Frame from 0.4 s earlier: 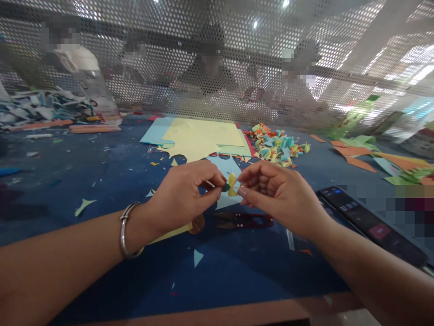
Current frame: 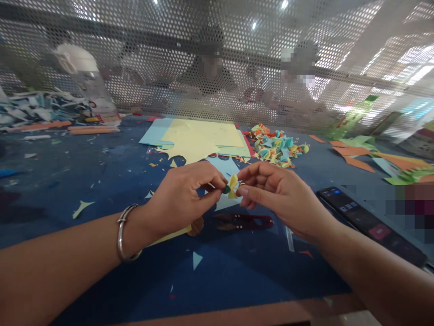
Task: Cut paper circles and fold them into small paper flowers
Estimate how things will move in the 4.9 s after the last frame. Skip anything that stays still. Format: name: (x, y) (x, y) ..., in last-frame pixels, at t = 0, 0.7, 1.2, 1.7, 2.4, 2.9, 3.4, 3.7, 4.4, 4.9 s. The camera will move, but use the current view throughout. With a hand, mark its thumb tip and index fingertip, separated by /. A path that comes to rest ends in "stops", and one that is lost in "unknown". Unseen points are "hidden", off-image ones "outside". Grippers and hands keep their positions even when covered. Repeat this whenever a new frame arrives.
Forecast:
small yellow and green paper flower: (232, 187) (233, 189) (233, 191) (229, 184) (230, 179) (236, 176) hidden hidden hidden hidden
left hand: (218, 189)/(223, 195) (219, 190)/(223, 197) (220, 193)/(222, 198) (216, 187)/(219, 192) (218, 185)/(219, 192) (224, 179)/(215, 191) (215, 173)/(206, 188) (214, 183)/(213, 189) (199, 174)/(200, 177) (207, 188)/(208, 174)
right hand: (236, 187)/(238, 181) (234, 192)/(239, 189) (230, 193)/(239, 190) (238, 187)/(241, 181) (238, 191)/(239, 192) (251, 184)/(248, 186) (284, 136)/(288, 134) (291, 172)/(293, 174) (289, 201)/(282, 199) (262, 196)/(254, 194)

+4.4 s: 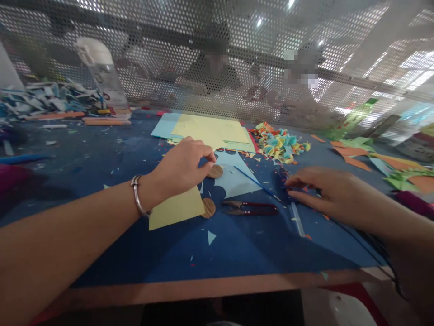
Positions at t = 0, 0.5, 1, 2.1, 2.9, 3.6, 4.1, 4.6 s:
light blue paper sheet with scalloped edges: (235, 176) (235, 176) (235, 176) (236, 174) (243, 157) (255, 149) (181, 85) (196, 101)
round brown template disc: (216, 171) (212, 170) (194, 162) hidden hidden hidden (194, 167) (211, 164)
thin blue stick: (258, 184) (256, 179) hidden hidden (277, 197) stops
left hand: (212, 163)/(212, 167) (218, 177)/(218, 165) (208, 171)/(200, 166) (217, 170)/(213, 170) (224, 151)/(222, 131) (243, 159)/(231, 171) (189, 109)/(185, 121) (200, 121)/(199, 137)
right hand: (293, 190)/(287, 189) (268, 186)/(261, 185) (271, 188)/(267, 189) (271, 188)/(265, 190) (265, 166)/(265, 165) (271, 154)/(274, 159) (206, 175)/(203, 163) (215, 171)/(215, 161)

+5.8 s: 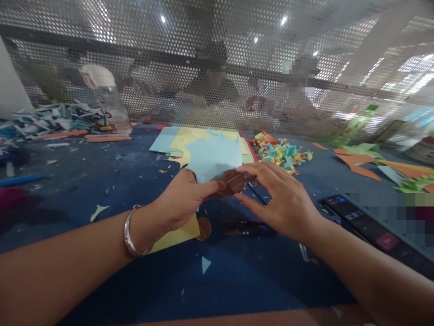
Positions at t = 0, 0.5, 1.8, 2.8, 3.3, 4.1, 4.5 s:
light blue paper sheet with scalloped edges: (214, 158) (220, 158) (225, 163) (233, 156) (223, 155) (209, 155) (206, 154)
round brown template disc: (233, 182) (236, 184) (239, 191) (245, 182) (235, 179) (220, 173) (219, 171)
dark red thread snips: (250, 228) (250, 228) (250, 228) (250, 228) (247, 228) (252, 191) (253, 180)
left hand: (233, 183)/(235, 176) (236, 186)/(229, 183) (238, 181)/(237, 176) (237, 168)/(243, 170) unknown
right hand: (241, 192)/(238, 172) (246, 178)/(251, 175) (243, 182)/(246, 185) (253, 173)/(262, 184) (240, 221)/(245, 216) (243, 195)/(255, 198) (250, 175)/(252, 189)

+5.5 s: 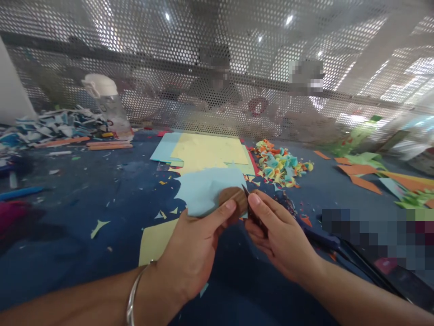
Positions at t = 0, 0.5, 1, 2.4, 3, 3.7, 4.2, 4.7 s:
light blue paper sheet with scalloped edges: (210, 189) (213, 188) hidden (233, 179) (222, 172) (247, 178) stops
round brown template disc: (233, 202) (232, 202) hidden (231, 211) (222, 203) (234, 216) (234, 217) (231, 214)
dark red thread snips: (251, 205) (251, 205) (256, 207) (251, 210) (254, 213) stops
left hand: (238, 197)/(234, 188) (241, 200)/(236, 205) unknown
right hand: (247, 194)/(254, 217) (247, 195)/(256, 218) (252, 199)/(261, 223) (247, 203)/(256, 225) (248, 203)/(248, 221) (250, 207)/(263, 231) (251, 209)/(261, 231) (252, 210)/(257, 228)

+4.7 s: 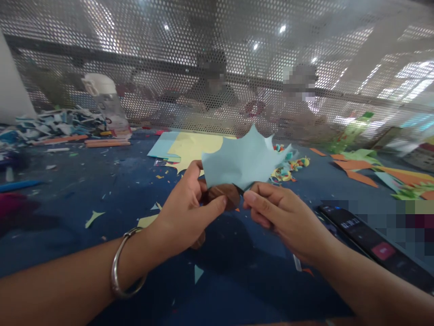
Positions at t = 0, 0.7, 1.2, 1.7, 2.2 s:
light blue paper sheet with scalloped edges: (243, 160) (247, 163) (244, 157) (246, 157) (253, 167)
round brown template disc: (224, 197) (230, 198) (221, 188) (222, 188) (228, 195)
dark red thread snips: (244, 196) (258, 193) (247, 193) stops
left hand: (233, 197)/(225, 169) (241, 199)/(231, 188) (231, 185)/(228, 183) (231, 183)/(227, 182) (237, 196)/(235, 198)
right hand: (244, 192)/(251, 212) (236, 203)/(244, 203) (246, 185)/(244, 208) (246, 183)/(245, 210) (246, 185)/(249, 213)

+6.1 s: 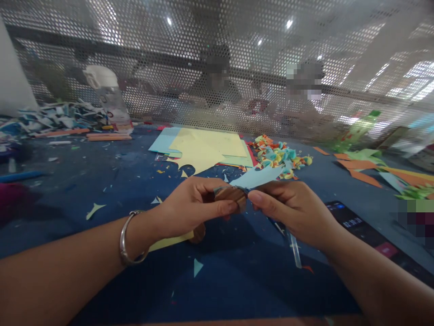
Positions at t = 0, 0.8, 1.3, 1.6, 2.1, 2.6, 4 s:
light blue paper sheet with scalloped edges: (258, 177) (240, 180) (238, 178) (246, 179) (244, 180) (249, 181) (249, 181)
round brown template disc: (231, 199) (231, 200) (232, 189) (232, 193) (231, 198) (230, 197) (227, 210)
dark red thread snips: (248, 192) (257, 191) (252, 184) (248, 190) (248, 194) (248, 190) (238, 203)
left hand: (238, 206)/(235, 212) (244, 211)/(233, 201) (239, 193)/(239, 199) (240, 196)/(237, 203) (240, 202)/(239, 210) (241, 201)/(237, 210) (219, 171)/(217, 181)
right hand: (247, 195)/(259, 217) (239, 200)/(247, 202) (247, 186)/(249, 204) (244, 190)/(253, 213) (245, 195)/(256, 217) (246, 194)/(260, 218) (235, 208)/(255, 224)

